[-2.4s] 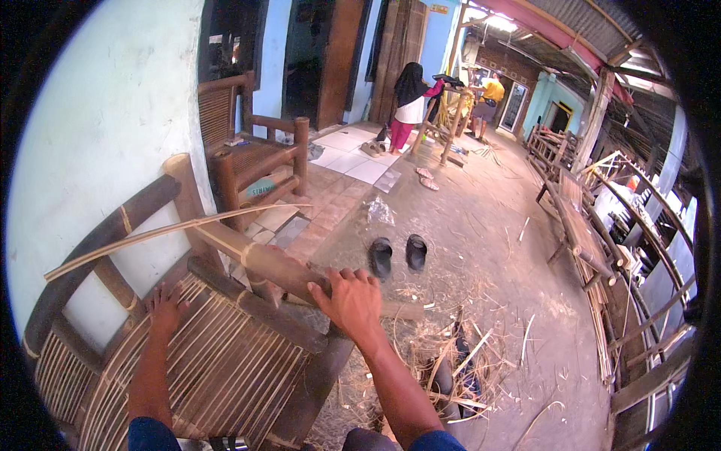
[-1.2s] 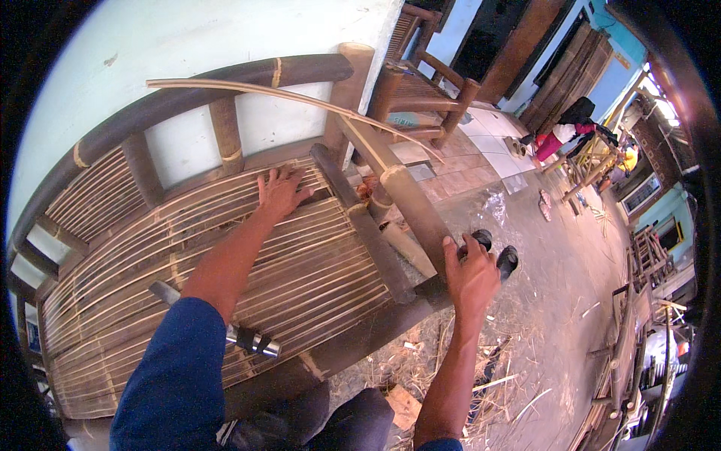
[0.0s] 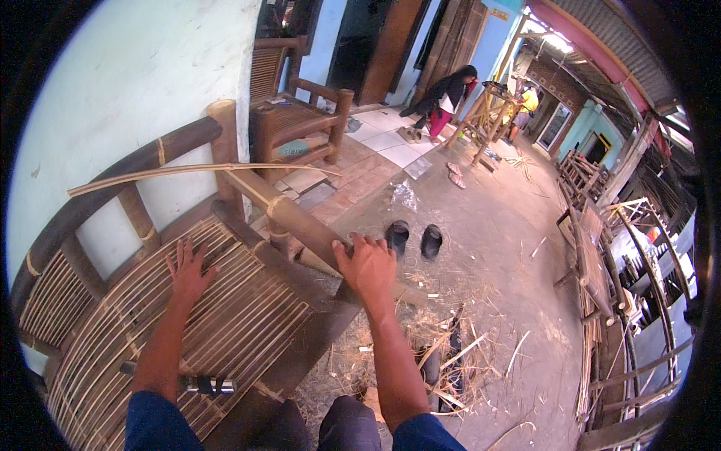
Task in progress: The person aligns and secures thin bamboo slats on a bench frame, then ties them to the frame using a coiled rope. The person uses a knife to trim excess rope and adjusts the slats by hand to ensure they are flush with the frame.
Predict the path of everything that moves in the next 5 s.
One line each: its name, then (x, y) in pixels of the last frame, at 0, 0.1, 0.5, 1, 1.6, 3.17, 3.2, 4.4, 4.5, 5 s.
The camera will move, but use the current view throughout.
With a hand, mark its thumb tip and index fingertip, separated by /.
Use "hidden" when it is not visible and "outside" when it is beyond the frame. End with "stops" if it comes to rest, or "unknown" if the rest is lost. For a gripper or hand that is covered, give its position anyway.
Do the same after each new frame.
thin bamboo slat panel: (169, 304) (168, 304) (160, 303) (154, 306) (153, 310) (129, 313) (129, 312) (133, 321) (132, 320) (130, 312)
left hand: (216, 267)/(199, 250) (211, 277)/(196, 262) (201, 278)/(186, 281) (201, 275)/(183, 257) (169, 298)/(158, 297) (157, 308)/(151, 307) (158, 309)/(151, 308) (180, 324)/(167, 322) (180, 326)/(166, 320) (188, 334)/(169, 303)
right hand: (340, 246)/(357, 239) (339, 246)/(355, 240) (342, 245)/(357, 240) (340, 245)/(356, 239) (342, 242)/(356, 239) (166, 271)/(176, 244) (167, 272)/(176, 245) (178, 287)/(184, 259) (177, 292)/(182, 262) (195, 286)/(204, 258)

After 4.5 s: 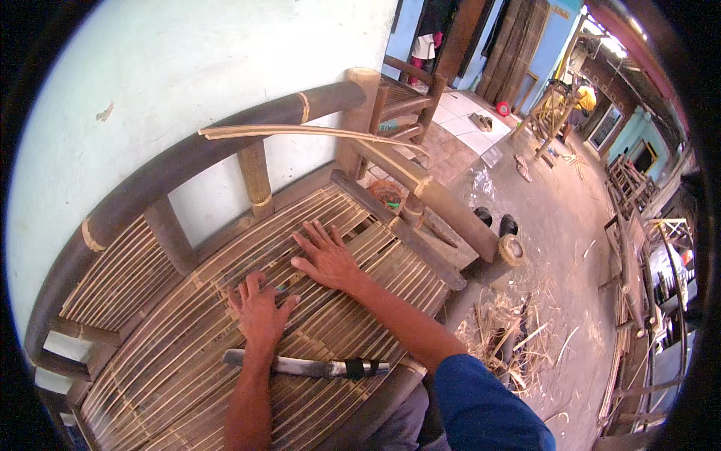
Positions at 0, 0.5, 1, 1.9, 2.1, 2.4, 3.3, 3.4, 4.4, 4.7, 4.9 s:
left hand: (295, 303)/(276, 295) (306, 311)/(281, 277) (299, 305)/(286, 279) (303, 303)/(285, 274) (304, 301)/(280, 274) (295, 295)/(276, 286) (297, 297)/(274, 298) (293, 291)/(268, 290) (287, 288)/(270, 281) (297, 297)/(281, 293) (296, 298)/(280, 293)
right hand: (294, 265)/(297, 232) (313, 258)/(320, 228) (324, 267)/(331, 238) (309, 248)/(310, 220) (322, 264)/(327, 235) (331, 261)/(336, 240) (335, 266)/(349, 235) (331, 262)/(347, 229) (347, 259)/(366, 234) stops

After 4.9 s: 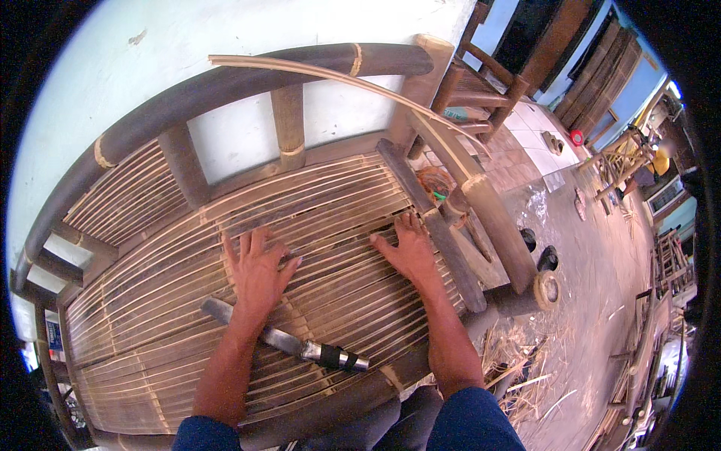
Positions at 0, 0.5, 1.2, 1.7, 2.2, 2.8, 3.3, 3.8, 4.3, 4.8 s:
left hand: (299, 263)/(285, 252) (308, 259)/(289, 249) (305, 254)/(289, 252) (304, 251)/(291, 247) (307, 249)/(294, 244) (314, 262)/(296, 259) (311, 266)/(291, 259) (305, 253)/(285, 251) (322, 272)/(304, 265) (305, 260)/(286, 262)
right hand: (372, 237)/(399, 215) (379, 241)/(401, 218) (374, 241)/(402, 217) (346, 186)/(365, 157) (344, 186)/(363, 164) (342, 220)/(361, 198) (336, 224)/(350, 201) (342, 217)/(359, 193) (336, 222)/(354, 194) (344, 218)/(362, 195)

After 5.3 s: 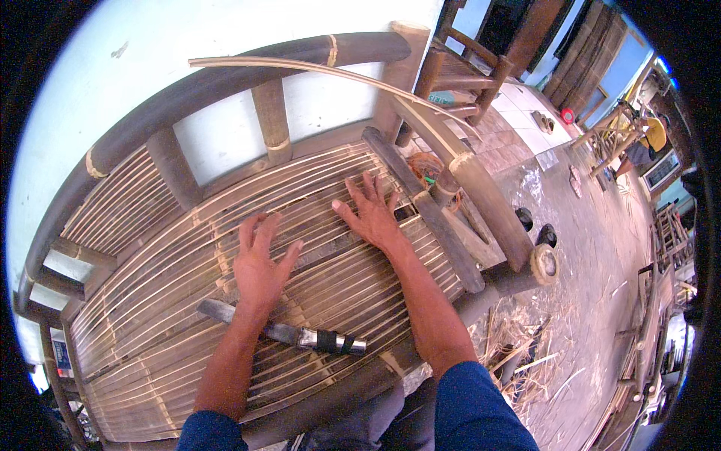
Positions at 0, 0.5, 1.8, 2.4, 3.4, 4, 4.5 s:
thin bamboo slat panel: (223, 248) (224, 248) (224, 256) (227, 247) (220, 248) (213, 251) (190, 275)
left hand: (302, 247)/(287, 243) (311, 263)/(296, 259) (322, 270)/(306, 229) (322, 255)/(306, 223) (242, 388)/(208, 361) (251, 389)/(211, 360) (266, 387)/(215, 355)
right hand: (334, 206)/(350, 180) (334, 205)/(352, 179) (326, 218)/(344, 196) (327, 245)/(344, 215) (335, 257)/(347, 223) (341, 271)/(348, 237) (350, 268)/(348, 241)

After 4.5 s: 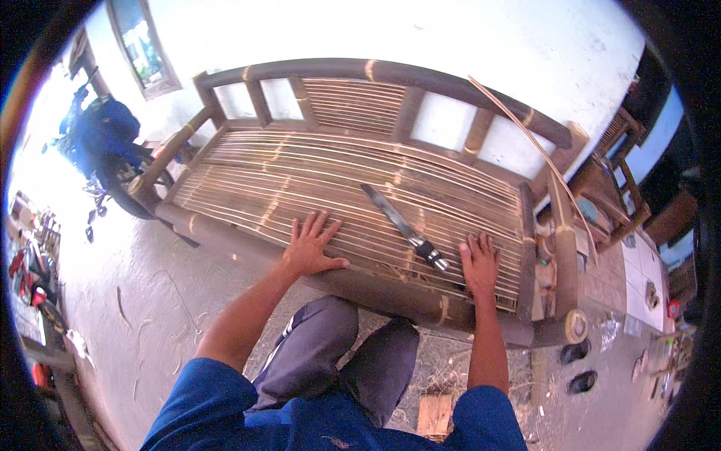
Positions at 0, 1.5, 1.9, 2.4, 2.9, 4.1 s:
thin bamboo slat panel: (338, 189) (352, 186) (352, 186) (356, 189) (367, 192) (370, 195)
left hand: (347, 266)/(338, 220) (278, 193)/(272, 178) (230, 168)/(223, 161) (228, 165)/(223, 160) (211, 156)/(203, 151) (201, 157)/(198, 166)
right hand: (460, 247)/(470, 235) (486, 253)/(493, 262) (265, 166)/(276, 155) (245, 131)/(258, 119) stops

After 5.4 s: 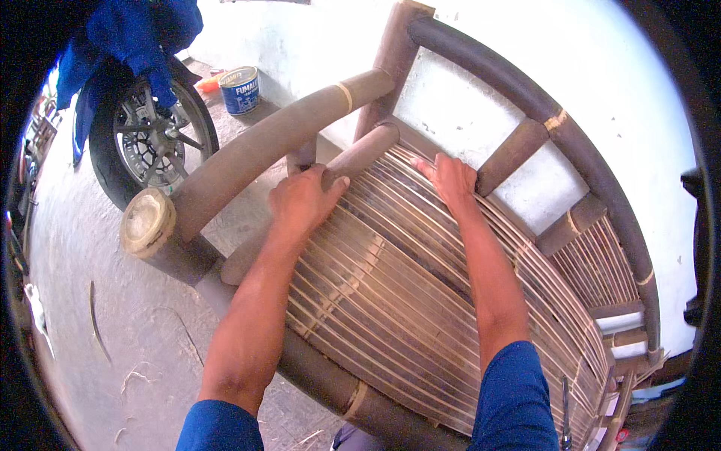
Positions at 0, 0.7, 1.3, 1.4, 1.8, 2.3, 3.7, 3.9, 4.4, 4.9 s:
thin bamboo slat panel: (479, 276) (478, 278) (476, 281) (475, 280) (479, 275) (481, 274) (483, 277) (483, 278) (480, 281) (485, 295)
left hand: (345, 182)/(323, 177) (345, 180)/(322, 174) (344, 186)/(321, 175) (343, 184)/(320, 175) (346, 181)/(322, 173) (346, 182)/(322, 175) (342, 177)/(320, 169) (342, 177)/(319, 170) (333, 171)/(319, 168) (328, 168)/(317, 167)
right hand: (413, 163)/(440, 173) (395, 160)/(421, 138) (393, 158)/(418, 133) (392, 157)/(418, 133) (393, 173)/(424, 146) (397, 173)/(421, 146) (392, 186)/(419, 161) (395, 192)/(421, 167) (386, 201)/(409, 173) (404, 265)/(425, 228)

